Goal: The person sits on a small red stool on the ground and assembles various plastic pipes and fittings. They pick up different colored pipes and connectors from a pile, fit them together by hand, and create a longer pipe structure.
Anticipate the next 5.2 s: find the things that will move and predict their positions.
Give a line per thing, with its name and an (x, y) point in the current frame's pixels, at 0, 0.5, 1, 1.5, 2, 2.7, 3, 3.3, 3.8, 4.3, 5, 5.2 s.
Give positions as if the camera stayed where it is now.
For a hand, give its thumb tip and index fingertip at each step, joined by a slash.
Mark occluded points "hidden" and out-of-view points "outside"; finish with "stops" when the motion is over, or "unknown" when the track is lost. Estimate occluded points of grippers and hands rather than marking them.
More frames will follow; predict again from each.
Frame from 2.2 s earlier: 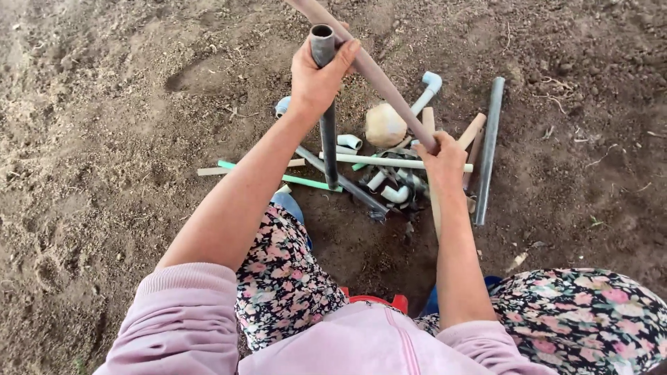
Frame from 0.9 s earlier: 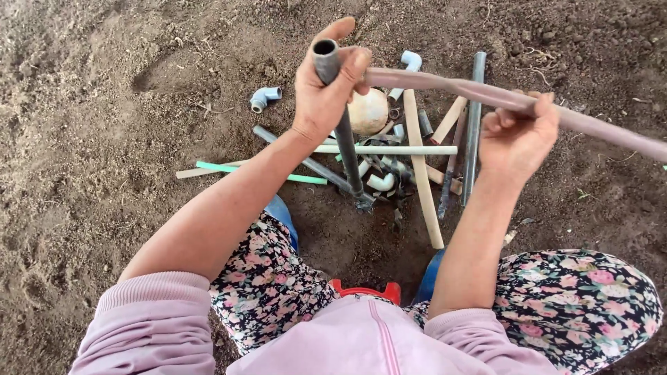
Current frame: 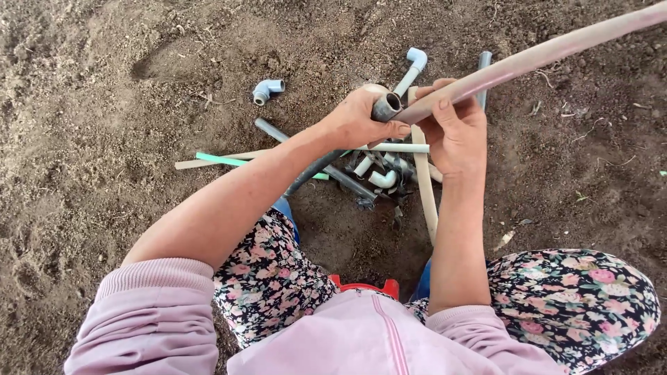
dark gray plastic pipe: (323, 164) (385, 111) (382, 106) (383, 106) (379, 101) (381, 115) (245, 157) (250, 155) (275, 140) (214, 182) (282, 146) (191, 184)
pink plastic pipe: (521, 63) (520, 58) (511, 58) (518, 60) (523, 80) (521, 96) (522, 100) (524, 102) (521, 109) (528, 112) (531, 121) (540, 111)
left hand: (406, 130)/(398, 125) (404, 130)/(396, 113) (398, 132)/(391, 116) (399, 129)/(389, 117) (393, 125)/(385, 106) (395, 140)/(384, 119) (396, 141)/(386, 116) (394, 141)/(387, 116) (378, 141)/(376, 117) (393, 167)/(379, 148) (391, 150)/(393, 126) (387, 160)/(379, 149)
right hand: (436, 96)/(435, 86) (429, 92)/(432, 89) (411, 100)/(422, 93) (405, 107)/(417, 95) (401, 108)/(416, 95) (438, 103)/(445, 93) (432, 104)/(447, 95) (422, 106)/(447, 96) (399, 126)/(421, 112) (495, 84)/(480, 102) (473, 92)/(469, 123) (475, 81)/(470, 98)

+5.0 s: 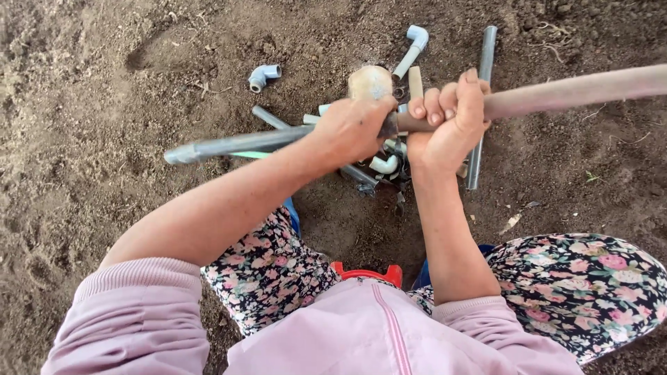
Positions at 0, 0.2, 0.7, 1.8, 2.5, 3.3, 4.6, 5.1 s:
dark gray plastic pipe: (273, 139) (181, 182) (258, 139) (176, 120) (271, 128) (240, 111) (190, 95) (178, 111)
pink plastic pipe: (526, 99) (537, 87) (529, 102) (455, 89) (409, 125) (413, 95) (325, 88) (316, 86)
long beige plastic pipe: (416, 83) (416, 83) (416, 83) (416, 83) (416, 83) (416, 83) (416, 83) (408, 138)
left hand: (385, 137)/(386, 112) (380, 148)/(372, 137) (376, 138)/(372, 120) (305, 110)/(296, 87) (319, 115)/(323, 93) (323, 120)/(324, 101) (350, 97)/(360, 83) (338, 96)/(343, 71)
right hand: (463, 71)/(461, 105) (466, 60)/(463, 78) (512, 71)/(492, 101) (479, 83)/(482, 79) (417, 108)/(411, 118) (428, 78)/(410, 86) (406, 116)/(413, 113) (408, 158)/(414, 138)

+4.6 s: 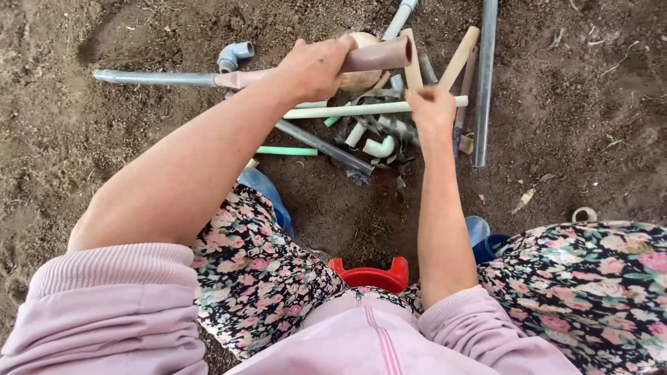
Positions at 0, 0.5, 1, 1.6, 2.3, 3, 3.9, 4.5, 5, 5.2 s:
dark gray plastic pipe: (156, 78) (145, 97) (156, 95) (173, 100) (184, 86) (183, 77) (167, 102) (185, 85) stops
pink plastic pipe: (313, 67) (302, 64) (304, 63) (332, 73) (333, 77) (364, 53) (365, 64) (380, 64) (380, 68) (382, 71)
long pale greenish-white pipe: (373, 108) (373, 108) (373, 108) (373, 108) (373, 108) (379, 96) (469, 35) (466, 26) (475, 27) (473, 24)
long beige plastic pipe: (414, 73) (403, 123) (501, 82) hidden (489, 100) (431, 159) stops
left hand: (341, 76)/(353, 59) (327, 75)/(332, 46) (351, 62)/(351, 34) (374, 73)/(376, 51) (375, 80)/(379, 52) (367, 70)/(368, 38) (364, 82)/(359, 68) (376, 79)/(375, 62) (376, 80)/(381, 57) (380, 85)/(384, 62)
right hand: (406, 96)/(413, 92) (409, 143)/(415, 121) (489, 78)/(489, 84) (553, 45)/(523, 54) (470, 113)/(484, 107) (423, 130)/(420, 115) (452, 37)/(461, 33) (445, 46)/(455, 40) stops

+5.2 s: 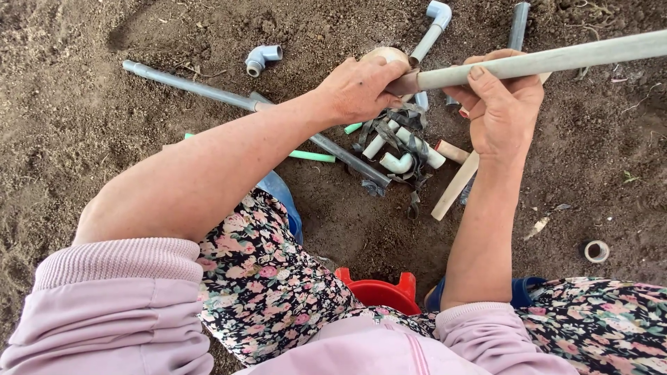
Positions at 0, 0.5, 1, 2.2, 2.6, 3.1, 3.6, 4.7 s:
dark gray plastic pipe: (190, 85) (175, 90) (157, 89) (142, 100) (135, 103) (117, 103) (95, 99) (93, 103)
pink plastic pipe: (402, 83) (403, 89) (261, 103) (224, 109) (213, 110) (193, 113) (185, 111) (234, 115)
long pale greenish-white pipe: (547, 61) (549, 58) (538, 67) (516, 52) (477, 72) (440, 83) (423, 89) (403, 117)
long beige plastic pipe: (456, 185) (456, 185) (456, 185) (456, 185) (495, 134) (489, 124) (543, 93) (531, 126)
left hand: (399, 99)/(405, 74) (396, 105)/(400, 84) (388, 107)/(398, 77) (363, 105)/(354, 89) (339, 109)/(330, 94) (311, 115)/(300, 99) (280, 109)/(283, 104) (285, 135)/(283, 114)
right hand: (473, 68)/(486, 60) (456, 73)/(476, 62) (434, 81)/(447, 70) (439, 100)/(443, 93) (456, 174)/(482, 173) (440, 155)/(458, 159) (556, 74)/(536, 75) (482, 128)/(490, 125)

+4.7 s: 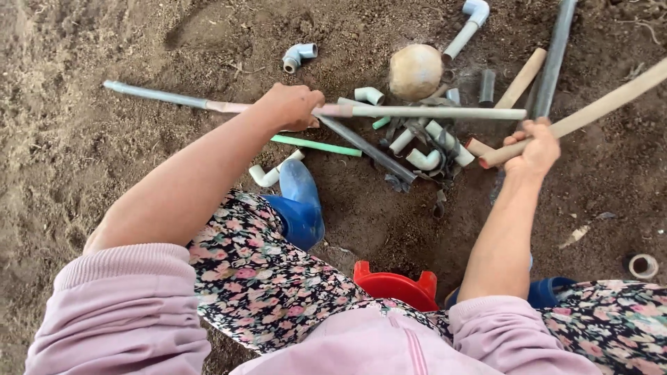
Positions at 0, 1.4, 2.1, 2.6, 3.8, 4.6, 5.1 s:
dark gray plastic pipe: (154, 94) (115, 82) (120, 112) (104, 93) (118, 92) (112, 105) (108, 103)
pink plastic pipe: (273, 108) (220, 101) (198, 119) (206, 109) (215, 109) (209, 116) (204, 115)
long pale greenish-white pipe: (438, 111) (362, 107) (328, 105) (343, 102) (354, 101) (345, 99) (337, 103)
long beige plastic pipe: (578, 120) (469, 61) (553, 89) (598, 67) (565, 48) (468, 52) (448, 73)
left hand: (318, 126)/(318, 106) (405, 128)/(397, 134) (385, 93)/(390, 104) (410, 92)/(412, 102) (424, 85)/(423, 96) (412, 77)/(418, 80) (433, 77)/(409, 80)
right hand: (526, 126)/(534, 123) (441, 111)/(448, 108) (492, 53)/(499, 71) (536, 71)/(503, 96) (484, 93)/(480, 104) (485, 126)/(498, 136) (495, 143)/(513, 133)

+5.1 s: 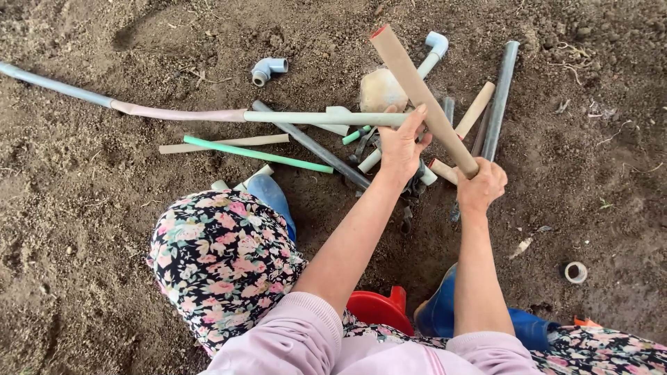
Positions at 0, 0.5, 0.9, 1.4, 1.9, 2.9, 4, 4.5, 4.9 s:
dark gray plastic pipe: (56, 85) (63, 87) (71, 88) (71, 74) (76, 62) (81, 67) (73, 49) (75, 52) (75, 56)
pink plastic pipe: (177, 115) (181, 115) (182, 114) (184, 106) (190, 101) (187, 104) (194, 99) (186, 100) (186, 102)
long pale greenish-white pipe: (328, 119) (330, 122) (331, 124) (334, 124) (338, 119) (339, 125) (347, 124) (337, 122) (333, 123)
long beige plastic pipe: (427, 104) (444, 130) (481, 132) (473, 133) (539, 140) (546, 111) (532, 137) (535, 135) (532, 140)
left hand: (428, 106)/(398, 106) (424, 109)/(405, 108) (423, 114)/(404, 115) (424, 120)/(408, 120) (421, 117)/(419, 116) (418, 123)/(409, 126) (427, 123)/(419, 128) (418, 121)/(408, 127) (405, 112)/(405, 123)
right hand: (459, 169)/(475, 162) (539, 166)/(535, 166) (505, 148)/(504, 141) (468, 116)/(466, 123) (521, 121)/(520, 131) (461, 123)/(471, 116) (477, 111)/(477, 119) (456, 113)/(459, 126) (449, 110)/(449, 124)

